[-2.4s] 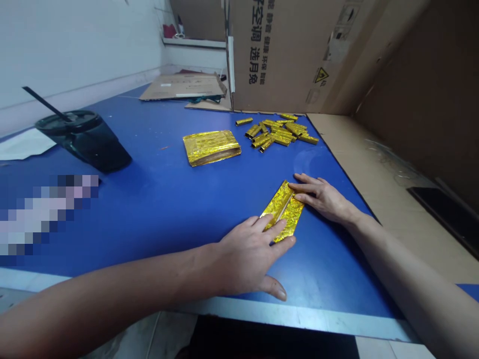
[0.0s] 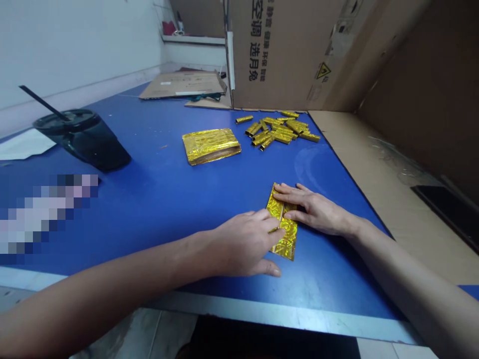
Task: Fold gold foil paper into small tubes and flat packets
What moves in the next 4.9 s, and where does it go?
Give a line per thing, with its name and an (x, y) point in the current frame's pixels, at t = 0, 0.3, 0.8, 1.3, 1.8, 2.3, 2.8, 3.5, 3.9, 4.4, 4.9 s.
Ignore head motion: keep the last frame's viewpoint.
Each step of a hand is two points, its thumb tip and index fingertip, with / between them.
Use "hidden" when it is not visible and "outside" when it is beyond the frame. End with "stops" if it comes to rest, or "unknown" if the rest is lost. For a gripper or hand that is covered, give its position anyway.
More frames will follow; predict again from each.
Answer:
gold foil sheet: (281, 221) (281, 221) (282, 221) (282, 218) (280, 216) (280, 218) (279, 218) (279, 218) (280, 217) (274, 212) (272, 209)
left hand: (280, 276)/(284, 237) (284, 287)/(288, 240) (284, 293)/(286, 237) (293, 297)/(287, 235) (291, 288)/(287, 233) (280, 268)/(283, 242) (267, 256)/(280, 242) (263, 253)/(283, 241) (265, 258)/(281, 246) (271, 258)/(275, 240) (272, 261)/(274, 235)
right hand: (284, 215)/(272, 194) (284, 216)/(272, 193) (285, 206)/(275, 192) (297, 196)/(287, 194) (284, 217)/(274, 199) (283, 225)/(275, 197) (284, 225)/(274, 197) (283, 226)/(272, 198) (292, 225)/(288, 214) (295, 243)/(276, 236) (292, 237)/(285, 244)

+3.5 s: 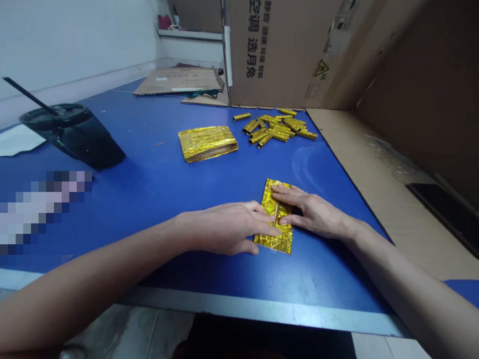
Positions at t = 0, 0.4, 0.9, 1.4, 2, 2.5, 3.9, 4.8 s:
gold foil sheet: (275, 215) (276, 215) (270, 209) (268, 207) (270, 201) stops
left hand: (259, 251)/(279, 239) (261, 256)/(278, 243) (267, 255)/(271, 237) (268, 258)/(271, 233) (269, 222)/(269, 226) (266, 214)/(270, 215) (260, 215)/(272, 210) (268, 217)/(273, 211)
right hand: (279, 223)/(269, 196) (288, 222)/(284, 212) (291, 240)/(272, 234) (289, 234)/(281, 241) (284, 210)/(285, 218) (285, 210)/(280, 213) (288, 209)/(278, 211) (285, 207)/(283, 199)

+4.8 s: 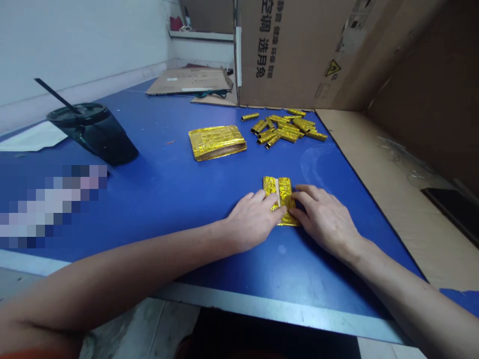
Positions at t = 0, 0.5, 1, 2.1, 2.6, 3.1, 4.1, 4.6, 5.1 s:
left hand: (276, 217)/(281, 212) (276, 217)/(285, 208) (278, 218)/(284, 197) (278, 218)/(284, 202) (279, 218)/(282, 199) (277, 218)/(284, 202) (269, 217)/(284, 203) (269, 217)/(285, 203) (261, 213)/(284, 203)
right hand: (294, 208)/(292, 200) (293, 209)/(284, 190) (293, 210)/(284, 189) (293, 211)/(280, 192) (293, 210)/(278, 189) (292, 210)/(280, 186) (279, 221)/(283, 184) (299, 218)/(294, 214) (296, 225)/(288, 227)

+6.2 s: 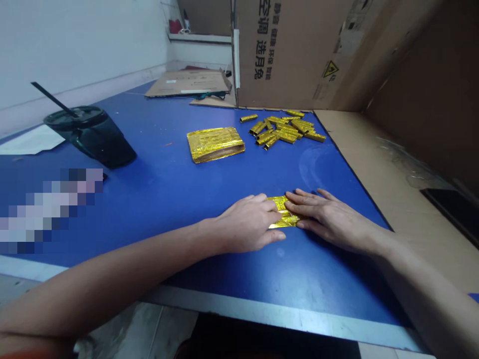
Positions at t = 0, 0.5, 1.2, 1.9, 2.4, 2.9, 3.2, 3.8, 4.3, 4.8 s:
gold foil sheet: (281, 211) (280, 218) (283, 226) stops
left hand: (283, 236)/(279, 223) (274, 228)/(277, 226) (277, 228)/(282, 212) (280, 229)/(286, 207) (279, 228)/(281, 212) (278, 226)/(287, 207) (275, 227)/(292, 215) (271, 225)/(289, 220) (272, 228)/(287, 226) (272, 228)/(286, 228)
right hand: (299, 220)/(282, 205) (301, 220)/(282, 217) (297, 218)/(284, 221) (306, 216)/(299, 221) (306, 218)/(301, 224) (303, 219)/(295, 222) (303, 217)/(292, 217) (304, 216)/(292, 216) (303, 215)/(294, 217) (301, 219)/(291, 219)

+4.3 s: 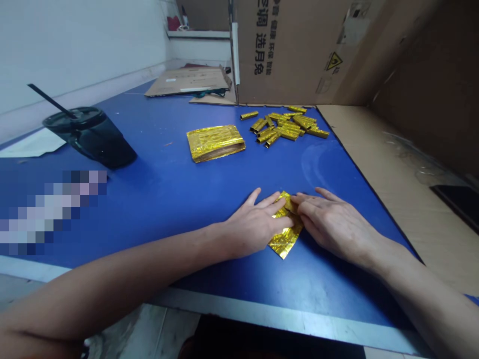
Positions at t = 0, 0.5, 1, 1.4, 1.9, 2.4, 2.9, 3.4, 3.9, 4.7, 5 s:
gold foil sheet: (284, 225) (284, 225) (284, 226) (291, 229) (291, 228) (291, 228) (292, 228) (292, 228) (296, 223) (284, 217) (284, 217)
left hand: (274, 228)/(289, 225) (274, 228)/(288, 227) (276, 227)/(290, 224) (283, 221)/(282, 217) (275, 216)/(285, 207) (272, 227)/(283, 210) (275, 258)/(291, 216) (277, 265)/(291, 207) (284, 250)/(282, 207) (274, 239)/(279, 209) (268, 255)/(273, 221)
right hand: (306, 214)/(297, 217) (304, 218)/(293, 219) (304, 235)/(293, 223) (307, 232)/(289, 216) (306, 228)/(290, 219) (309, 234)/(293, 220) (313, 240)/(295, 211) (315, 262)/(299, 207) (317, 262)/(302, 206) (304, 254)/(290, 212) (306, 246)/(293, 238)

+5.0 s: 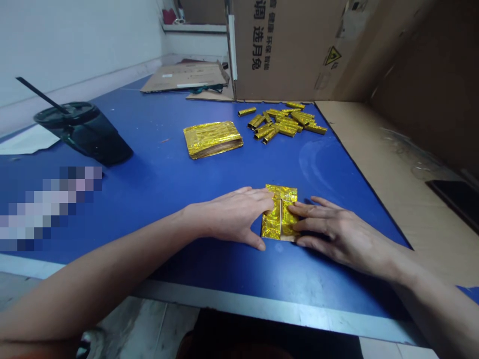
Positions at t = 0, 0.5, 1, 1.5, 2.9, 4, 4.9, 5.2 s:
gold foil sheet: (281, 212) (283, 205) stops
left hand: (264, 250)/(270, 217) (266, 215)/(272, 211) (266, 210)/(270, 205) (267, 210)/(270, 207) (267, 211)/(276, 205) (275, 210)/(274, 206) (268, 209)/(270, 207) (269, 212)/(272, 206)
right hand: (302, 241)/(289, 233) (300, 230)/(291, 221) (298, 213)/(295, 221) (297, 212)/(297, 218) (296, 213)/(286, 201) (295, 214)/(285, 201) (282, 211)/(288, 203) (290, 213)/(287, 201)

